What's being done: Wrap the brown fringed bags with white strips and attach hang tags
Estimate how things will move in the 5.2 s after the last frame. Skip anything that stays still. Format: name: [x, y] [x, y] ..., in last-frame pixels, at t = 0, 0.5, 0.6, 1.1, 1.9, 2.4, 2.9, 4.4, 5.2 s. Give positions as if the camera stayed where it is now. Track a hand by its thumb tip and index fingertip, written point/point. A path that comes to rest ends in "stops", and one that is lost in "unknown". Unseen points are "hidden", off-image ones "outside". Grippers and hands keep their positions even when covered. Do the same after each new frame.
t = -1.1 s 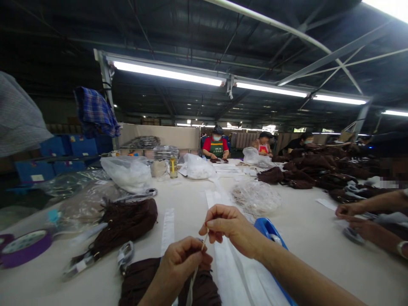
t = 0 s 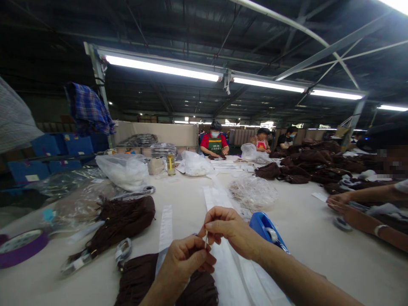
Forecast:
brown cardboard hang tag with string: [205, 245] [193, 299] [190, 298] [185, 293] [183, 290] [168, 293] [167, 287] [145, 262] [141, 259]
brown fringed bag with wrapped strap: [166, 282] [166, 282] [166, 282] [166, 282] [166, 282] [166, 282] [166, 282] [152, 262] [150, 260]
left hand: [212, 250]/[210, 255] [204, 245]/[208, 247] [201, 242]/[205, 244] [192, 240]/[196, 243] [190, 239]/[194, 240] [199, 231]/[195, 244] [195, 221]/[196, 231] [117, 254]/[118, 246] [119, 248]/[120, 265]
right hand: [208, 229]/[208, 228] [205, 229]/[205, 229] [205, 231]/[204, 230] [203, 229]/[204, 228] [200, 230]/[203, 230] [197, 229]/[199, 229] [195, 230]/[193, 226] [130, 250]/[131, 262] [123, 250]/[124, 258]

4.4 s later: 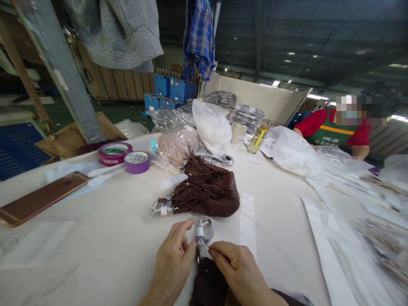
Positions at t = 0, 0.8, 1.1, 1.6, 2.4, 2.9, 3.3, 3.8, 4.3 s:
brown cardboard hang tag with string: [231, 298] [229, 295] [233, 298] [229, 301] [223, 305] outside outside outside outside
brown fringed bag with wrapped strap: [233, 291] [233, 291] [235, 293] [237, 299] [237, 297] [237, 299] [237, 300] [239, 303] outside
left hand: [196, 240]/[197, 223] [200, 239]/[197, 260] [199, 240]/[197, 256] [195, 243]/[191, 249] [195, 251]/[196, 253] [194, 250]/[194, 253] [194, 250]/[194, 252] [196, 248]/[195, 252] [192, 264]/[197, 257]
right hand: [211, 250]/[208, 265] [205, 247]/[202, 255] [204, 245]/[203, 253] [209, 263]/[203, 269] [211, 258]/[205, 261] [209, 260]/[204, 268] [207, 260]/[200, 265] [208, 260]/[201, 271] [203, 258]/[198, 268]

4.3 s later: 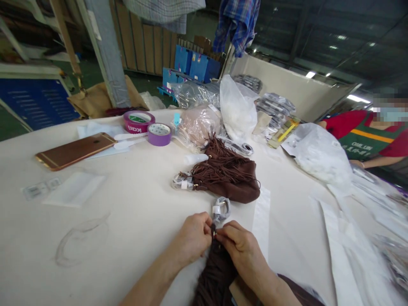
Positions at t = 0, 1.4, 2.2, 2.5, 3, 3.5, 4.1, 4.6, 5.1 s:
brown cardboard hang tag with string: [241, 292] hidden hidden hidden [245, 305] outside outside outside outside
brown fringed bag with wrapped strap: [244, 286] [252, 273] [247, 269] [250, 279] [243, 294] [244, 300] [243, 302] [245, 302] [247, 302]
left hand: [208, 238]/[214, 233] [213, 228]/[213, 237] [216, 228]/[214, 237] [213, 230]/[212, 237] [207, 253]/[216, 246] [211, 247]/[217, 245] [208, 251]/[217, 246] [211, 249]/[218, 244] [209, 242]/[216, 242]
right hand: [220, 235]/[215, 243] [227, 241]/[227, 250] [225, 247]/[221, 257] [221, 252]/[215, 260] [220, 248]/[219, 255] [220, 247]/[222, 256] [217, 244]/[221, 254] [219, 243]/[221, 255] [221, 244]/[223, 252]

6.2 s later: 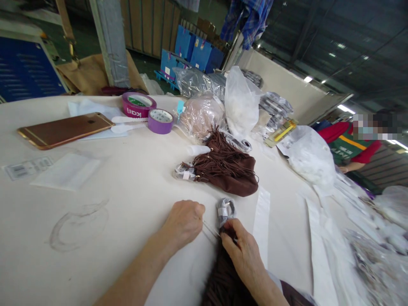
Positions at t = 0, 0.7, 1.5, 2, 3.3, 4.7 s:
brown cardboard hang tag with string: [211, 229] [208, 223] [208, 222] [209, 219] [241, 235] [219, 286]
left hand: [201, 220]/[202, 227] [201, 212]/[200, 217] [203, 211]/[201, 215] [201, 219]/[208, 207] [215, 221]/[211, 217] [222, 238]/[212, 233]
right hand: [225, 234]/[222, 233] [220, 225]/[215, 229] [214, 221]/[210, 226] [217, 221]/[212, 224] [248, 246]/[232, 225] [225, 287]/[212, 270]

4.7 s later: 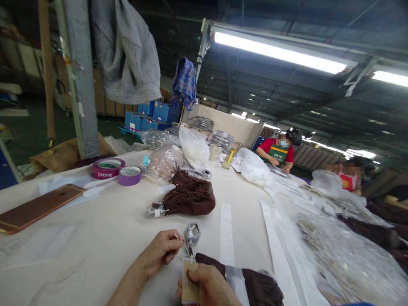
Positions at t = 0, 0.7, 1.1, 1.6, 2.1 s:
brown cardboard hang tag with string: [190, 281] [180, 271] [178, 263] [150, 253] [154, 255]
brown fringed bag with wrapped strap: [236, 285] [236, 285] [236, 285] [236, 285] [226, 301]
left hand: [186, 242]/[180, 245] [197, 302]/[192, 297] [174, 266]/[177, 260] [143, 251]/[147, 245] [192, 232]/[183, 236]

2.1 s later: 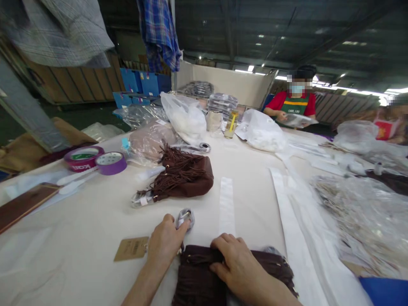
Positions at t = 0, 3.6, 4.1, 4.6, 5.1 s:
brown fringed bag with wrapped strap: [231, 277] outside outside outside outside
left hand: [184, 219]/[176, 224] [200, 279]/[203, 273] unknown

